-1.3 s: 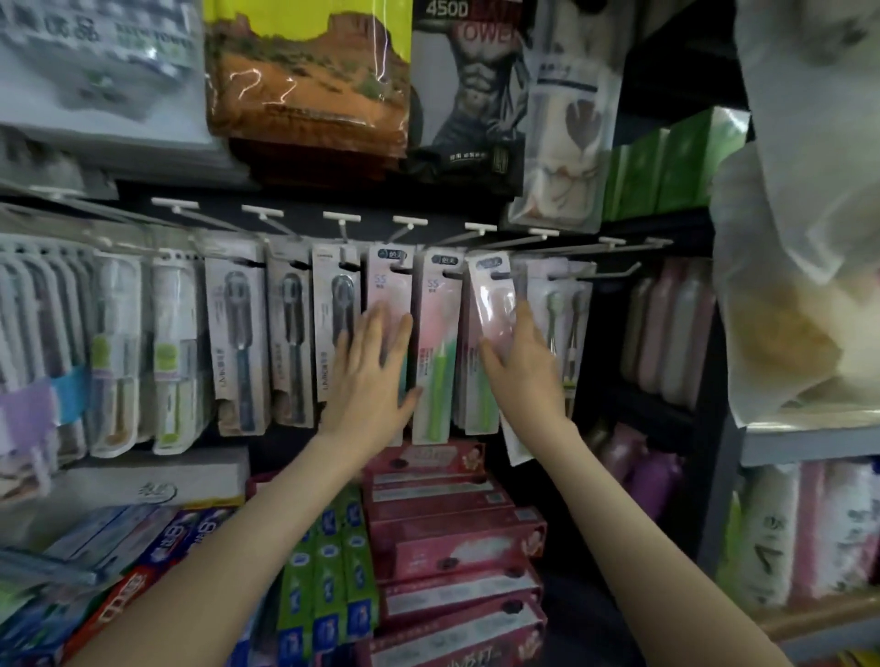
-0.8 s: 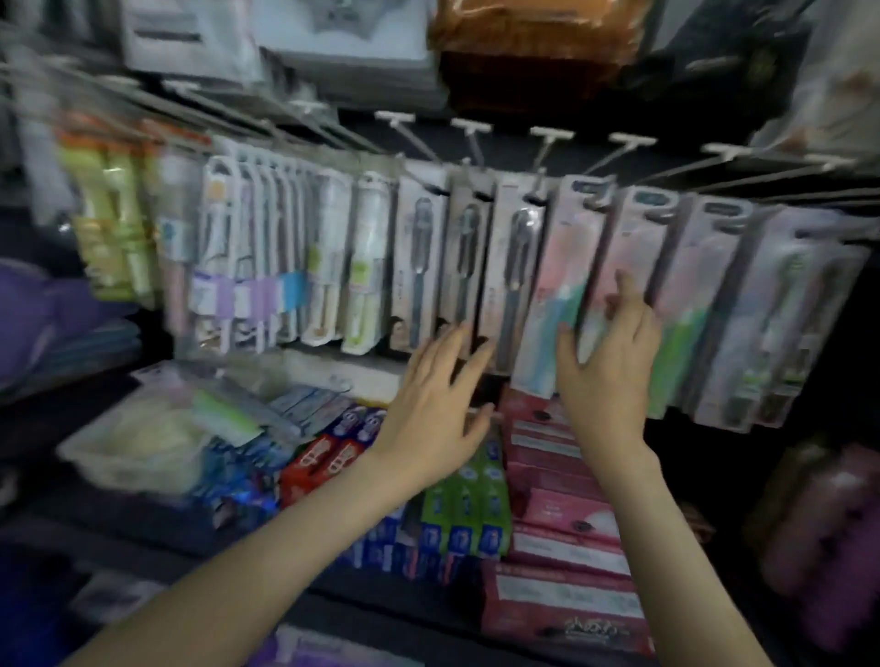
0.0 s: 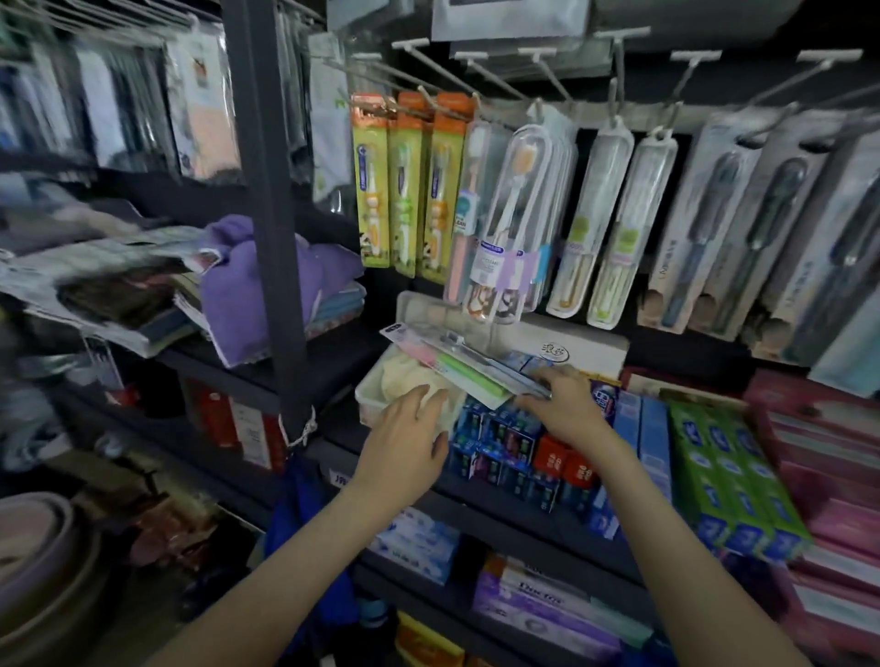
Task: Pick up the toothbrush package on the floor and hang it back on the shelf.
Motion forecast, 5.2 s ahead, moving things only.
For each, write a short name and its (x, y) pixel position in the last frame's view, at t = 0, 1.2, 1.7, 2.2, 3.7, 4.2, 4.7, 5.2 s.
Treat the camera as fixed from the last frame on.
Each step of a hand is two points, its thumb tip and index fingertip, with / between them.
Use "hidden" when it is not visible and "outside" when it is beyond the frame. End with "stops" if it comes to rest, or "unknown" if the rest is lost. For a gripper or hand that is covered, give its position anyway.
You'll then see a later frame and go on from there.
pink and green toothbrush package: (447, 364) (433, 357) (446, 402) (671, 355) outside stops
gray toothbrush in white package: (488, 363) (379, 444) (437, 483) (681, 480) outside outside (787, 230) (782, 240)
left hand: (445, 427)/(443, 386) (394, 439)/(394, 419) (459, 440)/(447, 419) (679, 437)/(675, 396) (818, 316)/(840, 320) (729, 281)/(699, 244) (661, 316)/(650, 267) (591, 416)/(590, 383)
right hand: (513, 397)/(528, 371) (473, 416)/(489, 366) (486, 504)/(497, 437) (659, 456)/(674, 381) (795, 374)/(879, 286) (785, 298)/outside (714, 282)/(796, 223) (620, 419)/(618, 394)

